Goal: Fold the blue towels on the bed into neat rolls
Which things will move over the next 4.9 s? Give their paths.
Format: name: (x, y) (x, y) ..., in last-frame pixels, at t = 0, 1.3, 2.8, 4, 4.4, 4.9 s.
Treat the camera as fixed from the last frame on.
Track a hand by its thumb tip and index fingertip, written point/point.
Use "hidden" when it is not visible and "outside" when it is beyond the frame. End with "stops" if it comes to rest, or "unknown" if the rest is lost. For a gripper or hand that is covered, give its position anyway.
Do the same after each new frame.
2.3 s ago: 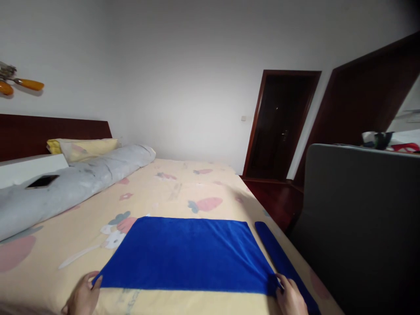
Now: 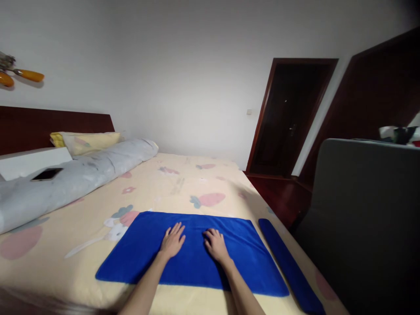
left hand: (183, 235)/(185, 227) (157, 219)/(154, 213) (110, 268)/(106, 252) (105, 277)/(71, 279) (111, 277)/(112, 257) (183, 250)/(191, 235)
right hand: (207, 239)/(203, 234) (233, 225)/(235, 218) (252, 273)/(253, 255) unknown

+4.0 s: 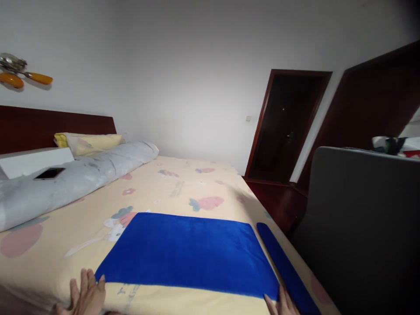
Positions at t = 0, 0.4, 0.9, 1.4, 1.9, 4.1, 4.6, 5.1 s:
blue towel: (192, 250) (192, 250) (192, 250) (192, 250) (192, 250) (192, 251) (192, 245) (193, 238)
left hand: (106, 276)/(74, 276) (111, 276)/(113, 256) (183, 251)/(191, 237) (156, 226)/(152, 219) (138, 227)/(134, 221) (200, 225)/(198, 219) unknown

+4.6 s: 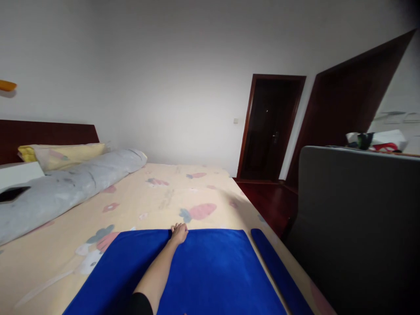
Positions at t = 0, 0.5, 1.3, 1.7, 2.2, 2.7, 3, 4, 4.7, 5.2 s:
blue towel: (182, 265) (181, 258) (184, 239) (187, 229) (187, 232) (186, 232) (183, 234) (182, 229) (179, 215) (179, 230)

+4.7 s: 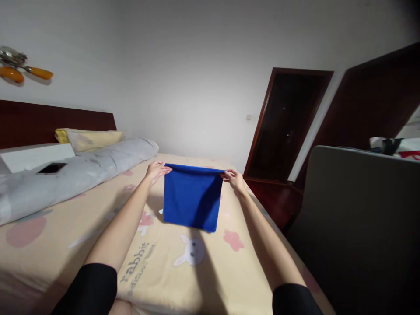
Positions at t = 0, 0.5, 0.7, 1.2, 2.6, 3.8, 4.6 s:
blue towel: (192, 197) (192, 208) (191, 233) (190, 241) stops
left hand: (168, 161)/(164, 164) (162, 209)/(159, 211) (161, 254)/(158, 260) (151, 271)/(152, 272) (184, 261)/(181, 244) (169, 282)/(170, 253) (174, 256)/(170, 241)
right hand: (222, 168)/(224, 172) (225, 213)/(224, 214) (225, 254)/(223, 259) (227, 277)/(224, 280) (194, 258)/(200, 244) (207, 282)/(211, 253) (202, 253)/(208, 239)

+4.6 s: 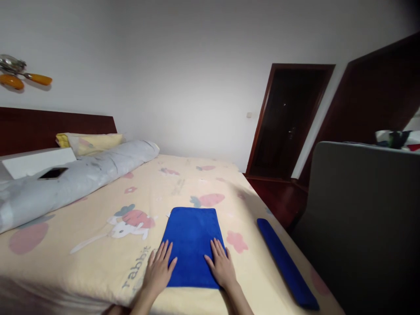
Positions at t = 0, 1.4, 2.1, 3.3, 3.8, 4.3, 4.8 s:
left hand: (176, 260)/(172, 244) (186, 231)/(192, 221) (191, 224)/(192, 214) (182, 262)/(185, 248) (150, 279)/(160, 266) (150, 284)/(166, 278) (152, 280)/(160, 283)
right hand: (205, 257)/(210, 242) (196, 228)/(194, 220) (193, 225)/(191, 216) (186, 264)/(186, 248) (225, 281)/(223, 263) (228, 290)/(220, 280) (227, 284)/(223, 284)

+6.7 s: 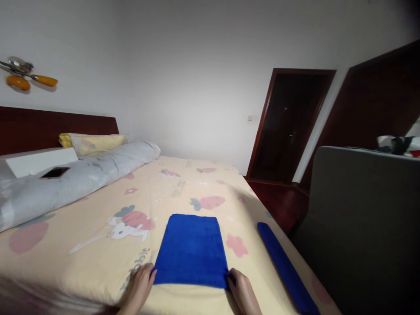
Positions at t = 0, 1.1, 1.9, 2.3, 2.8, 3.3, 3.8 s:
blue towel: (192, 250) (193, 251) (192, 241) stops
left hand: (153, 269)/(155, 270) (151, 281)/(167, 272) (185, 272)/(193, 255) (165, 269)/(174, 251) (156, 261)/(169, 255) (156, 256)/(162, 252) (187, 269)/(193, 249)
right hand: (229, 275)/(230, 284) (226, 287)/(219, 276) (198, 271)/(193, 253) (217, 270)/(213, 254) (227, 268)/(219, 260) (226, 257)/(222, 252) (200, 269)/(194, 252)

